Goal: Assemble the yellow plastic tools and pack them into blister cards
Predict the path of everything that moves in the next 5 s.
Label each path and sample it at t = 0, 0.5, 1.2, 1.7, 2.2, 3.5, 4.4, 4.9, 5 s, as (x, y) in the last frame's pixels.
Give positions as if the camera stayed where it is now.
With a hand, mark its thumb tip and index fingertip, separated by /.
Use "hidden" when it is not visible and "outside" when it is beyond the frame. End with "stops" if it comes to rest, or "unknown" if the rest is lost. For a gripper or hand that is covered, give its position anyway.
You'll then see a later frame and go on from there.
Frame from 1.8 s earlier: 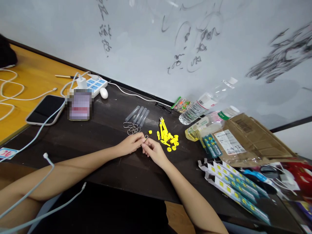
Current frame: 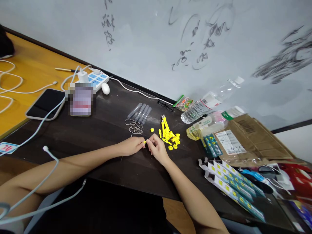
yellow plastic plunger rod with collar: (145, 142) (146, 142) (147, 142) (142, 138) (146, 134) (138, 124) (134, 121) (142, 117) (140, 119)
thin tan rubber band: hidden hidden (143, 138) (145, 143) (147, 147) (139, 137) (139, 135) (136, 136) (136, 137)
left hand: (144, 144)/(143, 149) (149, 144)/(146, 149) (147, 144)/(151, 132) (141, 121)/(146, 127) (148, 132)/(151, 135) (140, 122)/(138, 126) (138, 120)/(134, 123) (146, 115)/(142, 118) (144, 116)/(141, 119)
right hand: (147, 140)/(150, 145) (147, 142)/(149, 147) (151, 139)/(147, 139) (152, 139)/(154, 140) (146, 141)/(147, 141) (147, 128)/(144, 135) (144, 134)/(140, 136) (134, 140)/(133, 143) (133, 141)/(133, 145)

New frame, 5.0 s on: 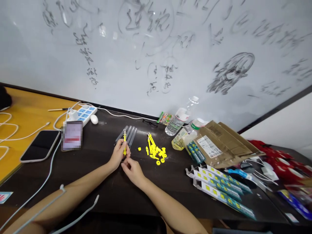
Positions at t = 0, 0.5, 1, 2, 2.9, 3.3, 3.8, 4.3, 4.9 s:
yellow plastic plunger rod with collar: (125, 144) (135, 151) hidden hidden (122, 163) (124, 164) (125, 161) stops
short yellow plastic tip: hidden hidden hidden hidden hidden (144, 151) (139, 154) (140, 156) (138, 157)
left hand: (128, 141)/(126, 144) (135, 151)/(135, 155) (135, 152)/(135, 153) (134, 151)/(132, 153) (133, 152)/(132, 151) (135, 153)/(133, 153) (135, 154)/(134, 154) (134, 155)/(134, 156) (133, 156)/(134, 158)
right hand: (122, 164)/(123, 168) (141, 148)/(139, 149) (136, 151)/(137, 154) (135, 150)/(137, 153) (157, 157)/(155, 157) (142, 152)/(145, 152) (139, 157)/(140, 155) (140, 157)/(139, 156) (139, 159)/(137, 160)

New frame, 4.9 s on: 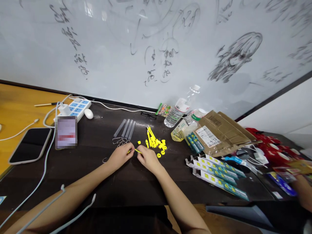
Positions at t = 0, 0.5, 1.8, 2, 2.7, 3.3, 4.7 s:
yellow plastic plunger rod with collar: (126, 155) hidden (121, 164) hidden hidden hidden (123, 162)
right hand: (140, 154)/(137, 155) (138, 150)/(138, 151) (138, 152)/(139, 150) (138, 152)/(137, 151) (136, 153)/(133, 153) (137, 153)/(134, 153) (143, 147)/(140, 147)

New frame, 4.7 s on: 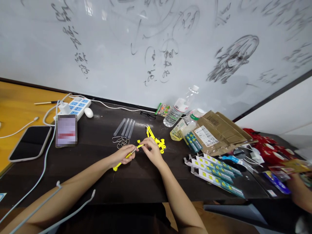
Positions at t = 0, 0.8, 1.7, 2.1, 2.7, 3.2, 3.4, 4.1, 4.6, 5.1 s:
yellow plastic plunger rod with collar: (122, 161) (122, 156) (123, 157) (129, 150) (131, 150) (133, 147) (132, 148) (132, 149) (130, 152) (130, 154)
short yellow plastic tip: (139, 146) (131, 137) (135, 141) (136, 144) (137, 144) (138, 143) (138, 143) (139, 141) (141, 144) (140, 149)
clear plastic tube: (131, 129) (131, 129) (148, 128) (146, 134) (146, 136) (146, 135) (145, 135) (143, 138) (139, 145) (136, 151)
left hand: (137, 146)/(138, 151) (131, 141)/(131, 144) (134, 145)/(134, 149) (131, 144)/(133, 145) (130, 145)/(133, 143) (132, 147)/(133, 143) (131, 147)/(133, 143) (130, 146)/(130, 134) (127, 138)/(128, 134) (124, 137)/(128, 136)
right hand: (142, 146)/(139, 145) (137, 138)/(137, 136) (142, 135)/(145, 127) (139, 140)/(142, 133) (140, 141)/(142, 135) (141, 140)/(144, 134) (139, 142)/(142, 135) (134, 145)/(136, 142) (128, 154)/(128, 150) (123, 159)/(123, 157)

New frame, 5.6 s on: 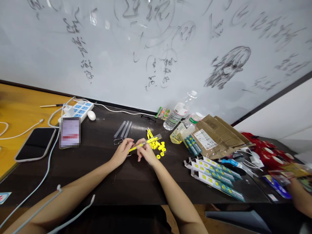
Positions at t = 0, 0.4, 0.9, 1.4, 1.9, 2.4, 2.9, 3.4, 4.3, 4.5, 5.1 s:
yellow plastic plunger rod with collar: (136, 148) (141, 146) (142, 147) (139, 148) (140, 146) (142, 146) (136, 153) (142, 148) (142, 146) (144, 145) (144, 147)
short yellow plastic tip: (152, 140) (158, 135) (159, 134) (155, 135) (155, 133) (154, 130) (150, 138) (158, 135) (161, 135) (159, 134) (157, 132)
clear plastic tube: (150, 140) (153, 138) (156, 136) (151, 138) (149, 137) (149, 137) (150, 137) (155, 137) (151, 141) (151, 140) (152, 138)
left hand: (132, 143)/(134, 142) (136, 149)/(138, 147) (139, 154)/(139, 147) (134, 153)/(138, 146) (133, 154)/(138, 139) (137, 152)/(137, 138) (135, 149)/(136, 144) (137, 151)/(138, 158) (137, 150)/(136, 154) (139, 150)/(138, 154) (140, 154)/(139, 157)
right hand: (137, 147)/(137, 145) (145, 142)/(145, 141) (147, 140)/(149, 139) (142, 144)/(143, 143) (139, 145)/(140, 145) (138, 149)/(141, 144) (139, 148)/(142, 144) (147, 141)/(150, 139) (137, 148)/(140, 145) (139, 146)/(142, 145) (144, 141)/(142, 146)

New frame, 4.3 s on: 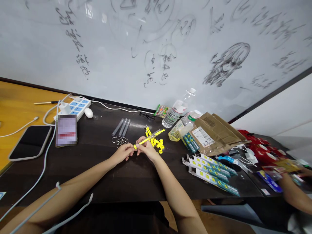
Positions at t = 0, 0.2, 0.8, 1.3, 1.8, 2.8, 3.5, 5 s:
short yellow plastic tip: (159, 133) (158, 132) (156, 130) (153, 127) (152, 129) (156, 131) (155, 131) (151, 132)
left hand: (136, 148)/(135, 152) (138, 148)/(136, 152) (139, 152)/(138, 155) (139, 153)/(139, 155) (139, 153)/(138, 157) (139, 152)/(138, 156) (137, 149)/(136, 155) (134, 149)/(133, 153)
right hand: (136, 146)/(139, 143) (138, 144)/(140, 143) (143, 139)/(141, 144) (139, 140)/(140, 144) (139, 141)/(140, 145) (139, 142)/(141, 144) (139, 143)/(141, 144) (135, 143)/(137, 145)

